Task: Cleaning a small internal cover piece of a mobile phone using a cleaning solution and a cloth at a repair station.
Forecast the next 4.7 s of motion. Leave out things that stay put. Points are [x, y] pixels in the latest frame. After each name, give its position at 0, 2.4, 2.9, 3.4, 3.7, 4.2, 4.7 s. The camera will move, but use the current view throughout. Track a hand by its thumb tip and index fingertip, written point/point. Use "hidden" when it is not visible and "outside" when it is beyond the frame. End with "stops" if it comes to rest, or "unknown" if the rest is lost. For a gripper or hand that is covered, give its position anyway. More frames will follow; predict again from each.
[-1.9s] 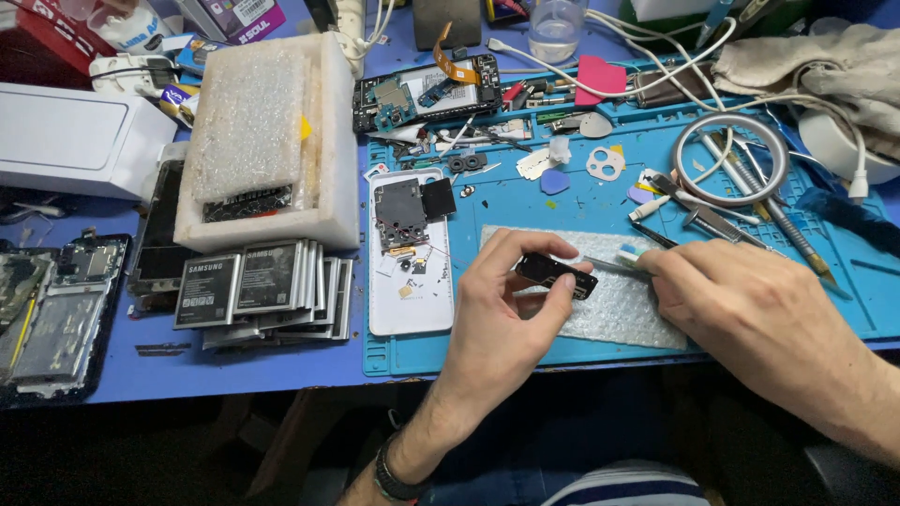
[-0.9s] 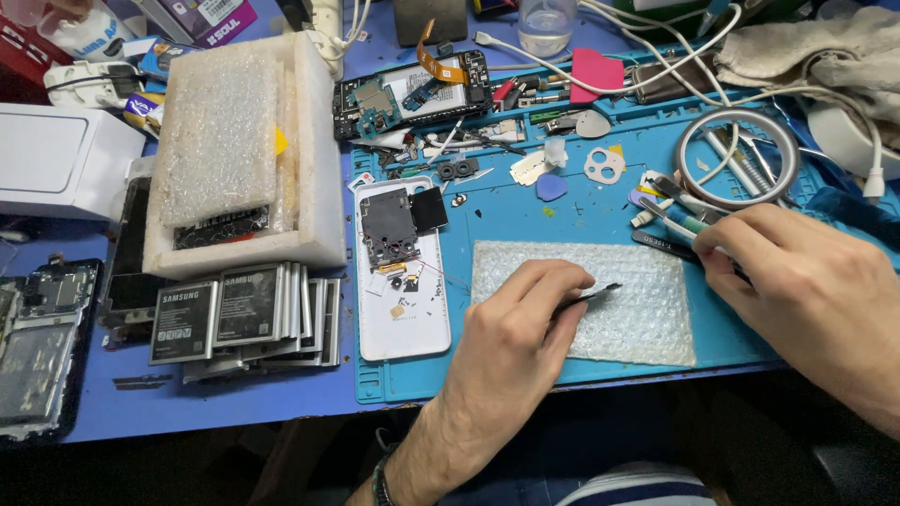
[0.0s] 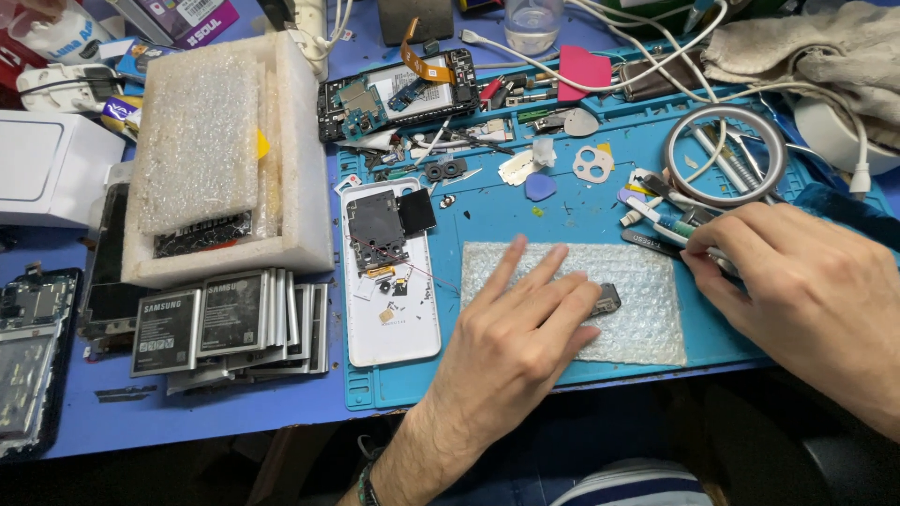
small black phone cover piece: [602, 299] [589, 304] [566, 303] stops
white toothbrush with green bristles: [689, 238] [661, 256] stops
beige cleaning cloth: [809, 59] hidden hidden outside outside outside outside
left hand: [593, 320]/[591, 300] [585, 337]/[588, 302] [585, 335]/[588, 276] outside/[713, 496] outside outside [461, 460]/[466, 439]

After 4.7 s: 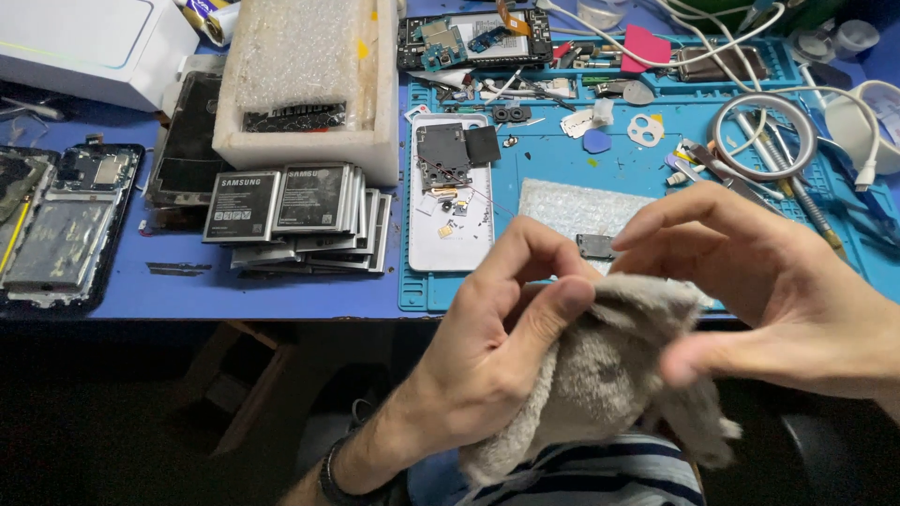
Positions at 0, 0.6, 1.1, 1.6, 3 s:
beige cleaning cloth: [605, 372] [617, 345] [631, 348] [621, 332] [582, 359]
clear plastic bottle of cleaning solution: [600, 11] hidden hidden hidden [779, 152]
left hand: [592, 290]/[582, 289] [623, 316]/[631, 221] [632, 324]/[631, 303] [627, 316]/[632, 300] [579, 315]/[530, 365]
right hand: [689, 360]/[634, 246] [649, 247]/[650, 229] [681, 297]/[661, 283] [642, 302]/[651, 290] [854, 275]/[794, 192]

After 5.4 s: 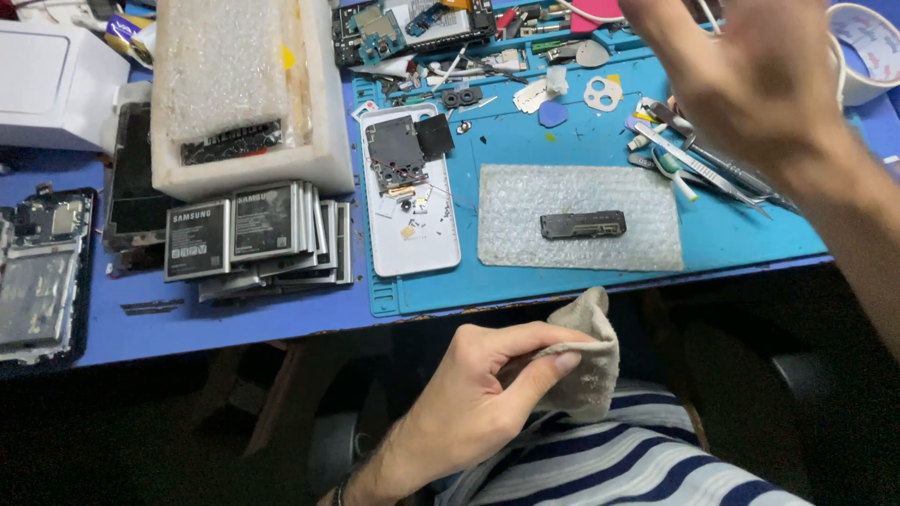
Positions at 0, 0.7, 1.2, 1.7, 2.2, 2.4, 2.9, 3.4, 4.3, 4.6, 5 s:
small black phone cover piece: [582, 225] [582, 225] [578, 219] [557, 205] [554, 210] [557, 213] [563, 215] [558, 208] [560, 212] stops
beige cleaning cloth: [584, 358] [720, 416] [663, 242] [598, 244] [601, 253] [619, 246] [632, 245] [600, 246] [612, 249] [621, 253] [647, 238]
left hand: [573, 357]/[600, 349] [691, 417]/[688, 419] [566, 238]/[549, 191] [527, 201]/[529, 227] [522, 207]/[527, 229] [519, 207]/[526, 233] [520, 208]/[527, 231] [528, 209]/[530, 225] [522, 209]/[527, 225] stops

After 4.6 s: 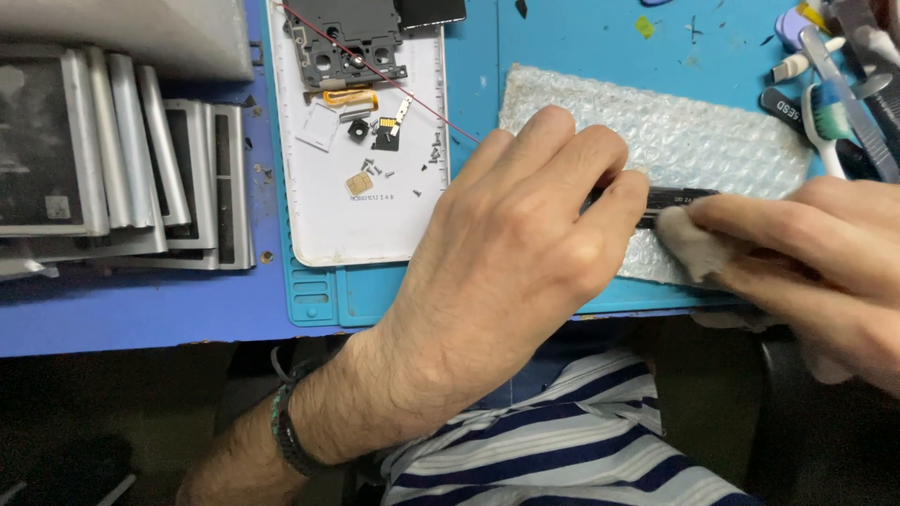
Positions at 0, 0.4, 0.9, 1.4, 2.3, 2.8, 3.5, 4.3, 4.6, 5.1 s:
small black phone cover piece: [667, 200] [672, 207] [658, 205] hidden hidden hidden [645, 211] [624, 213] [618, 227] [631, 222]
beige cleaning cloth: [695, 245] [748, 235] [708, 234] [691, 228] [662, 250] [665, 244] [694, 232] [683, 225] [668, 211] [662, 210]
left hand: [588, 178]/[598, 212] [580, 177]/[592, 218] [584, 175]/[591, 217] [586, 172]/[641, 126] [571, 156]/[677, 81] [589, 158]/[680, 77] [615, 240]/[619, 98] [602, 227]/[604, 100] [511, 202]/[618, 56] [547, 183]/[618, 73]
right hand: [754, 283]/[721, 243] [771, 266]/[730, 211] [727, 283]/[705, 226] [704, 312]/[679, 220] [695, 280]/[668, 245] [705, 286]/[680, 235] [698, 299]/[675, 227] [694, 293]/[675, 223] [684, 287]/[672, 220] [693, 302]/[691, 221]

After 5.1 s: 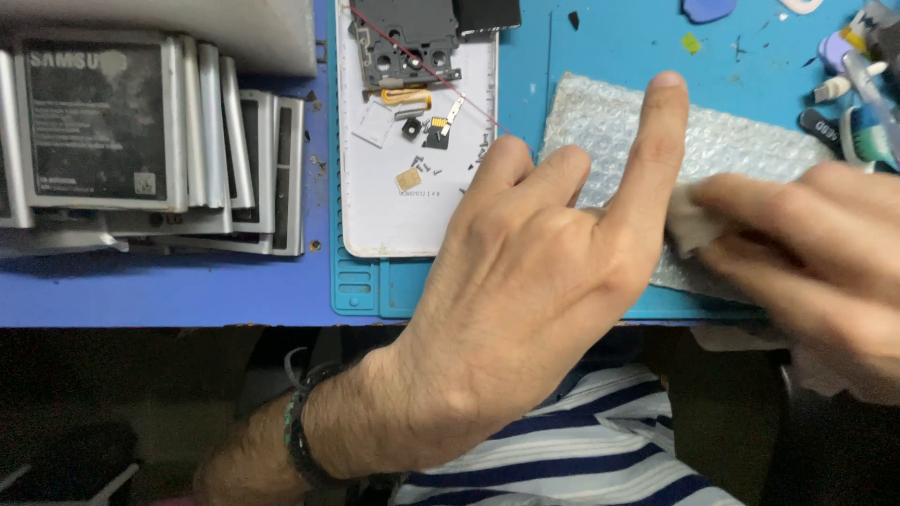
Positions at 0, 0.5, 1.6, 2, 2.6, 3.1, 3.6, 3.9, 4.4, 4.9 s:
small black phone cover piece: [664, 226] [664, 222] [711, 218] [718, 221] [708, 218] [705, 203] [701, 209] [696, 215] [701, 206] [704, 212]
beige cleaning cloth: [692, 222] [671, 234] [772, 253] [787, 250] [735, 258] [674, 249] [678, 251] [702, 247] [669, 255] [700, 250]
left hand: [587, 188]/[667, 86] [665, 291]/[684, 120] [651, 306]/[663, 177] [659, 297]/[672, 183] [656, 301]/[670, 182] stops
right hand: [720, 314]/[721, 235] [738, 293]/[696, 228] [791, 314]/[749, 246] [820, 303]/[754, 236] [789, 298]/[732, 250] [728, 310]/[683, 239] [733, 297]/[698, 255] [738, 310]/[723, 247] [704, 293]/[688, 256] [744, 303]/[702, 232]

